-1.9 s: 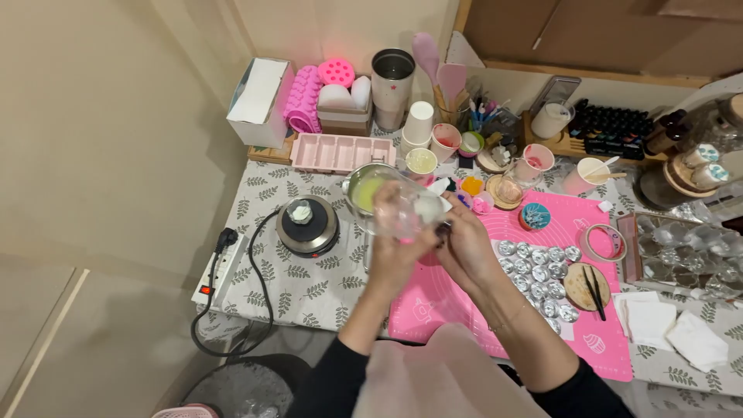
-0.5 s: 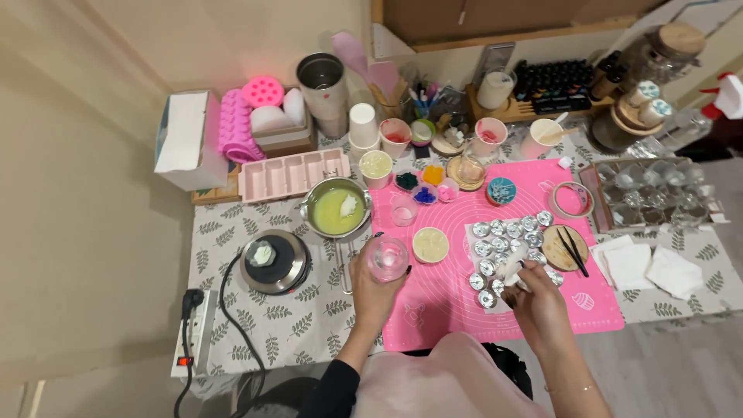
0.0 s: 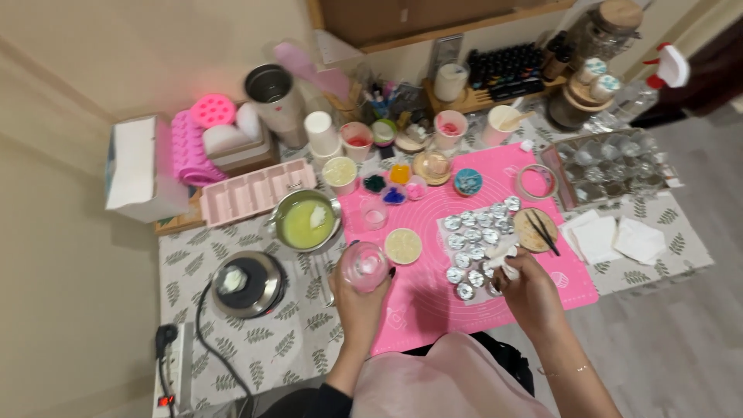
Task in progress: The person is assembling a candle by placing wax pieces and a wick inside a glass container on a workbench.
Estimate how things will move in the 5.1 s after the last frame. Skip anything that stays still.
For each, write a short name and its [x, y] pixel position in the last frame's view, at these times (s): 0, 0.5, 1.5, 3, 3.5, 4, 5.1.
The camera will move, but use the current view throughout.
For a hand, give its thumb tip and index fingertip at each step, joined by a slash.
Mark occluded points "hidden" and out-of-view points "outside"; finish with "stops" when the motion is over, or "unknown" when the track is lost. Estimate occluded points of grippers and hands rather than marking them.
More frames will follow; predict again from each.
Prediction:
clear glass cup: [363, 267] [419, 261] [612, 249] hidden [521, 260] [704, 237] outside
crumpled white tissue: [503, 260] [587, 277] [643, 264] hidden hidden hidden hidden
black-lined trash bin: hidden hidden hidden [538, 316] [535, 304] [608, 316] [583, 340]
left hand: [392, 278]/[358, 248] [444, 276]/[415, 241] [624, 271]/[605, 231] unknown
right hand: [512, 259]/[505, 249] [595, 284]/[595, 279] [654, 270]/[649, 255] [549, 330]/[541, 337] [553, 334]/[548, 339] [609, 344]/[605, 347] [576, 363]/[566, 361]

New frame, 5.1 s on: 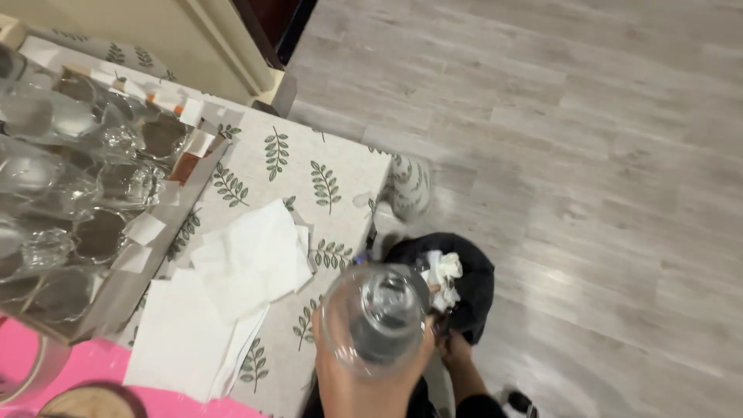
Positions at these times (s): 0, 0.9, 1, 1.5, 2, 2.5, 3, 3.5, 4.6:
clear glass cup: [374, 317] outside hidden hidden hidden outside outside outside outside
black-lined trash bin: [446, 286] outside stops
left hand: [427, 335]/[364, 275] outside outside unknown
right hand: [452, 327]/[446, 328] outside outside outside outside/[165, 413] outside outside outside outside

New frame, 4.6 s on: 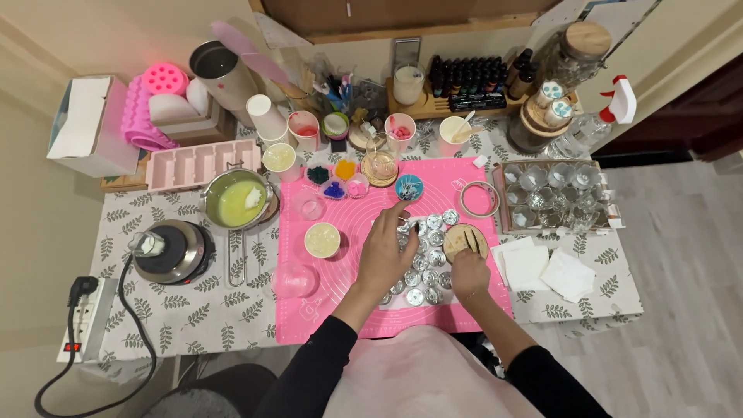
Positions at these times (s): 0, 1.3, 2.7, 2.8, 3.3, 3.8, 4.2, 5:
candle wick with metal tab: hidden [322, 261] [309, 275] [300, 272] [304, 270] [300, 282] [295, 286] [292, 288]
left hand: [414, 232]/[407, 201] [296, 265]/[310, 261] [262, 283]/[276, 274] [259, 283]/[273, 273] [268, 287]/[284, 276] [258, 295]/[269, 288] [255, 301]/[259, 288] [257, 297]/[261, 283]
right hand: [464, 261]/[466, 261] [344, 275]/[342, 265] [342, 280]/[339, 273] [364, 267]/[360, 267] [337, 269]/[331, 266] [319, 276]/[318, 268] [308, 287]/[306, 282] [301, 287]/[302, 284]

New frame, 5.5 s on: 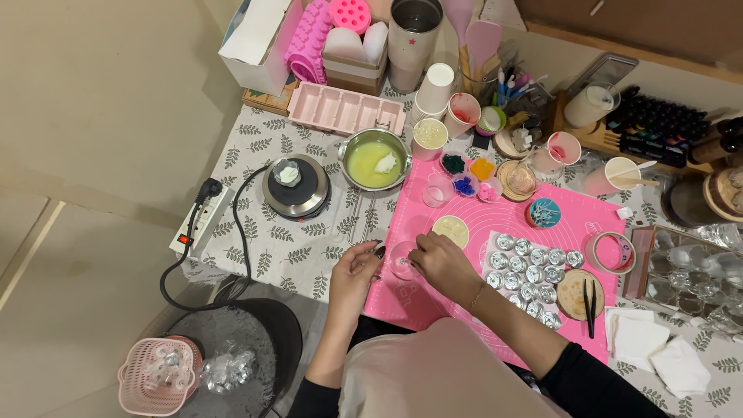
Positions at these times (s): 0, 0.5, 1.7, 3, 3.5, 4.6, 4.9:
candle wick with metal tab: [403, 261] [404, 259] [440, 252] [440, 249] [441, 253] [409, 262] [409, 262]
left hand: [377, 259]/[376, 245] [377, 260]/[375, 245] [408, 250]/[418, 250] [401, 245]/[402, 247] [407, 249]/[416, 253] [360, 245]/[354, 229] [360, 245]/[353, 228]
right hand: [413, 265]/[414, 261] [414, 263]/[416, 258] [467, 265]/[465, 251] [481, 261]/[478, 248] [474, 260]/[471, 249] [419, 265]/[421, 261] [418, 265]/[421, 263]

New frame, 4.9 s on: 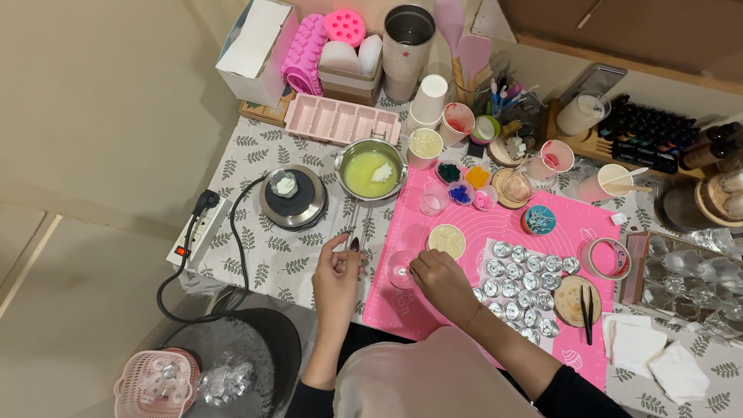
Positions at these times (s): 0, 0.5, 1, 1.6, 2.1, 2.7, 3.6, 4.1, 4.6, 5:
clear glass cup: [403, 271] [403, 271] [403, 271] [403, 271] [403, 271] [403, 271] [401, 267] [408, 269] [401, 259] [383, 267]
black tweezers: [587, 313] [587, 313] [587, 313] [587, 313] [587, 313] [587, 313] [589, 312] [498, 259] [469, 240] [450, 230]
candle wick with metal tab: [403, 271] [401, 272] [400, 271] [411, 259] [459, 253] hidden hidden hidden hidden hidden
left hand: [354, 254]/[347, 237] [362, 255]/[354, 238] [362, 255]/[355, 238] [364, 256]/[357, 240] [386, 260]/[382, 239] [372, 254]/[377, 248] [416, 289]/[376, 253] [433, 281]/[400, 249] [427, 273]/[389, 238] [408, 281]/[371, 248]
right hand: [412, 273]/[415, 271] [412, 273]/[414, 271] [412, 274]/[415, 271] [429, 259]/[424, 250] [470, 267]/[472, 256] [487, 257]/[483, 255] [586, 322]/[594, 319] [510, 269]/[509, 256] [493, 251]/[475, 228] [470, 232]/[453, 217]

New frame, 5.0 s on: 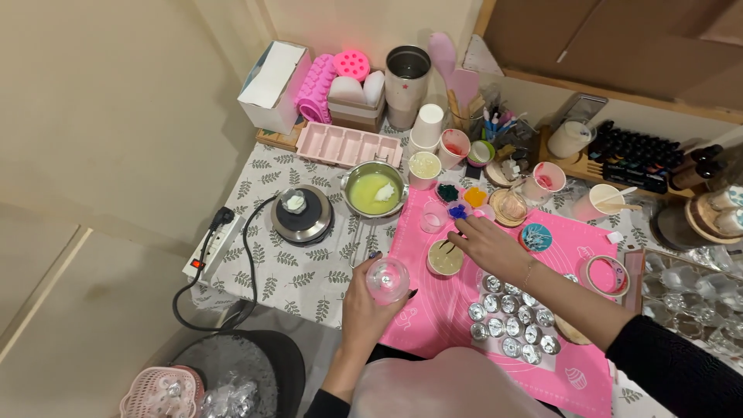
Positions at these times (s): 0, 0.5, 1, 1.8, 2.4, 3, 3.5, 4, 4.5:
clear glass cup: [387, 280] [380, 283] [384, 286] [386, 285] [415, 265] [447, 270] [443, 272] [428, 233] [433, 212]
black tweezers: [450, 244] [460, 252] [448, 258] [467, 255] [495, 243] [463, 258] [459, 265] [465, 236] [460, 221]
candle wick with metal tab: hidden hidden hidden hidden [463, 236] [440, 255] [437, 260] hidden hidden
left hand: [410, 293]/[375, 260] [404, 295]/[367, 265] [410, 298]/[374, 264] [411, 296]/[376, 266] [434, 286]/[404, 243] [463, 286]/[437, 240] [455, 290]/[441, 242] [446, 249]/[433, 208] [451, 236]/[439, 194]
right hand: [471, 248]/[455, 233] [487, 263]/[469, 247] [472, 262]/[450, 246] [477, 260]/[471, 252] [505, 253]/[495, 244] [471, 275]/[468, 254] [463, 286]/[458, 264] [455, 244]/[462, 227] [446, 225]/[454, 208]

